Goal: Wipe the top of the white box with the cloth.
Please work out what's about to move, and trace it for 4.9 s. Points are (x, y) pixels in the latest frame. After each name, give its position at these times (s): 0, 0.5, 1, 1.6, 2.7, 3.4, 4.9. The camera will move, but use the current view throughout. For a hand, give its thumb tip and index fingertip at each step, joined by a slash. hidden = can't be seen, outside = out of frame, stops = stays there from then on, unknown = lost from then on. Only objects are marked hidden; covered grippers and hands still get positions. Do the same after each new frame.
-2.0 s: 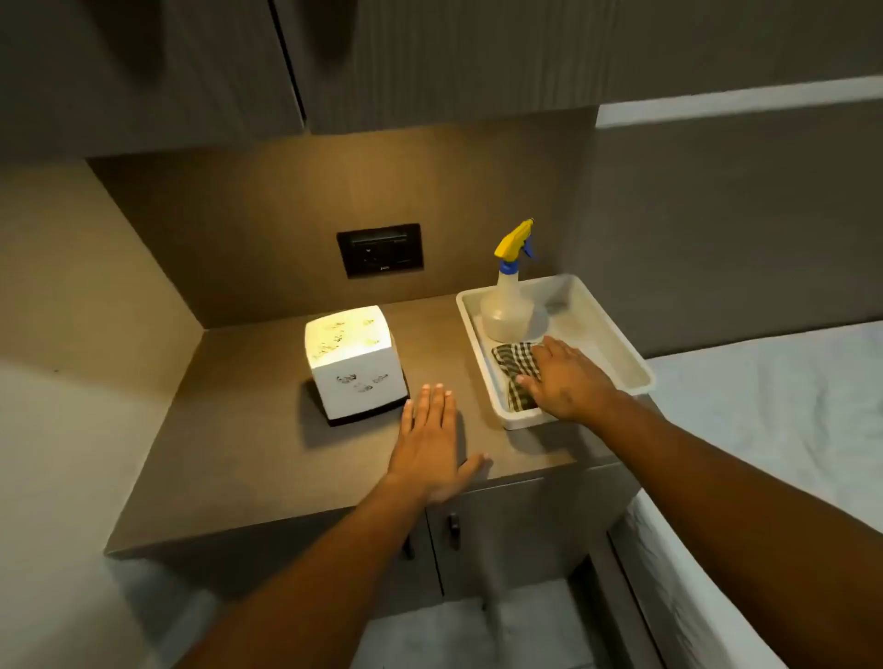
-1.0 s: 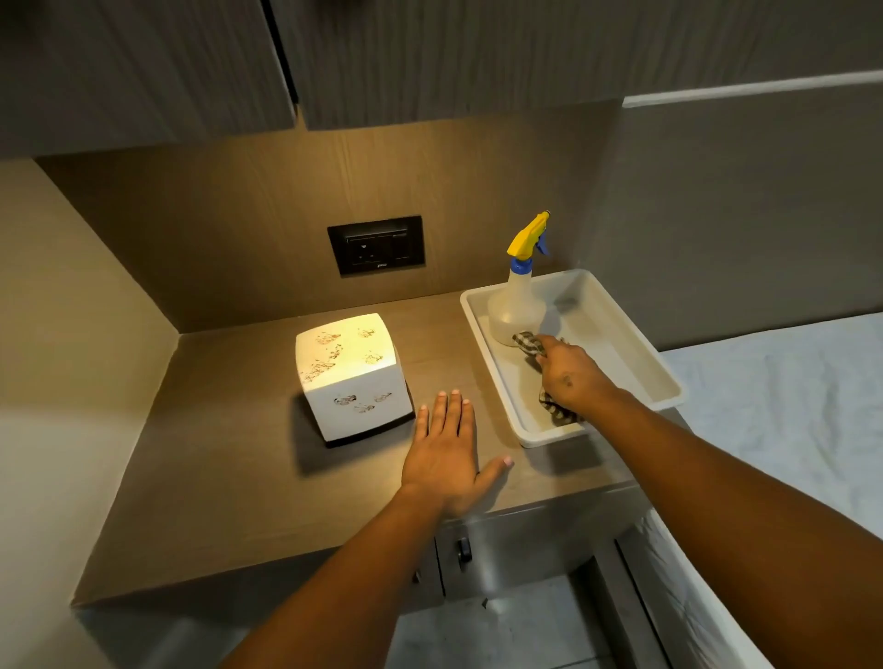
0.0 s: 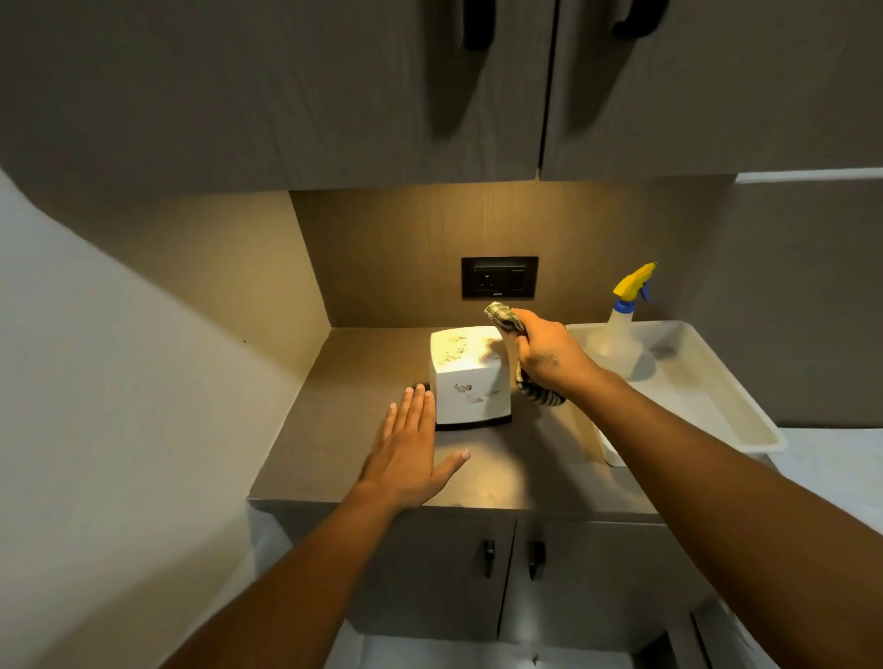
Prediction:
checkered cloth: (521, 359) (489, 338) (479, 332) (478, 332) (454, 326) (459, 333) (467, 321)
left hand: (468, 446)/(429, 386) (475, 418)/(446, 356) (473, 416)/(440, 360) (474, 416)/(440, 358) (473, 413)/(440, 359) (475, 416)/(445, 364) (477, 414)/(438, 364)
right hand: (518, 331)/(510, 310) (481, 339)/(488, 316) (475, 345)/(475, 322) (480, 344)/(479, 322) (451, 333)/(449, 317) (425, 353)/(418, 340) (457, 330)/(460, 316)

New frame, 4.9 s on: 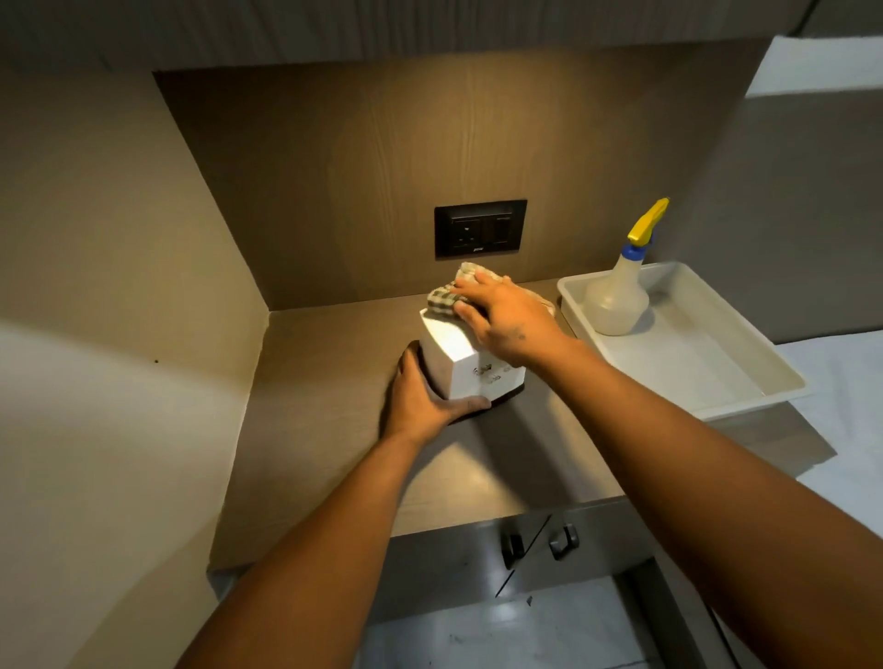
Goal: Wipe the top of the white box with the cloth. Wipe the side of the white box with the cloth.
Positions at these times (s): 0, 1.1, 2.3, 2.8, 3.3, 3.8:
checkered cloth: (466, 290) (541, 370) (533, 349) (533, 340) (544, 313) (539, 335)
white box with black base: (470, 355) (494, 351) stops
left hand: (492, 403)/(428, 345) (493, 396)/(511, 263) (496, 394)/(503, 279) stops
right hand: (457, 303)/(453, 283) (554, 351)/(532, 346) (531, 350)/(531, 331) (535, 335)/(523, 324) (547, 304)/(518, 311) (540, 325)/(516, 332)

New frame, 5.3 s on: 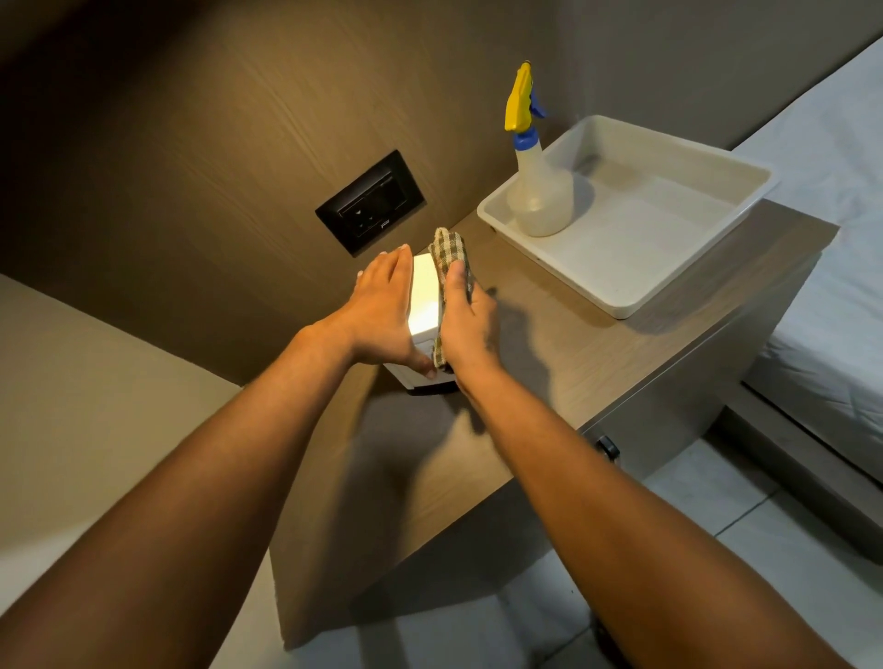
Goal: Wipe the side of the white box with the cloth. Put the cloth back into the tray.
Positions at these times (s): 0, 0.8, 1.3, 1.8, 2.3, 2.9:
checkered cloth: (448, 276) (570, 234) (638, 191) (622, 237) stops
white box with black base: (422, 326) (428, 328) (429, 325) (430, 325) (422, 320) (405, 333)
left hand: (441, 368)/(406, 245) (472, 321)/(401, 245) (471, 296)/(396, 252) (465, 303)/(396, 251) (458, 302)/(349, 297) (395, 370)/(357, 280)
right hand: (454, 262)/(439, 272) (600, 171)/(556, 211) (596, 152)/(609, 190) (561, 267)/(575, 220) (487, 282)/(465, 251) (525, 341)/(504, 309)

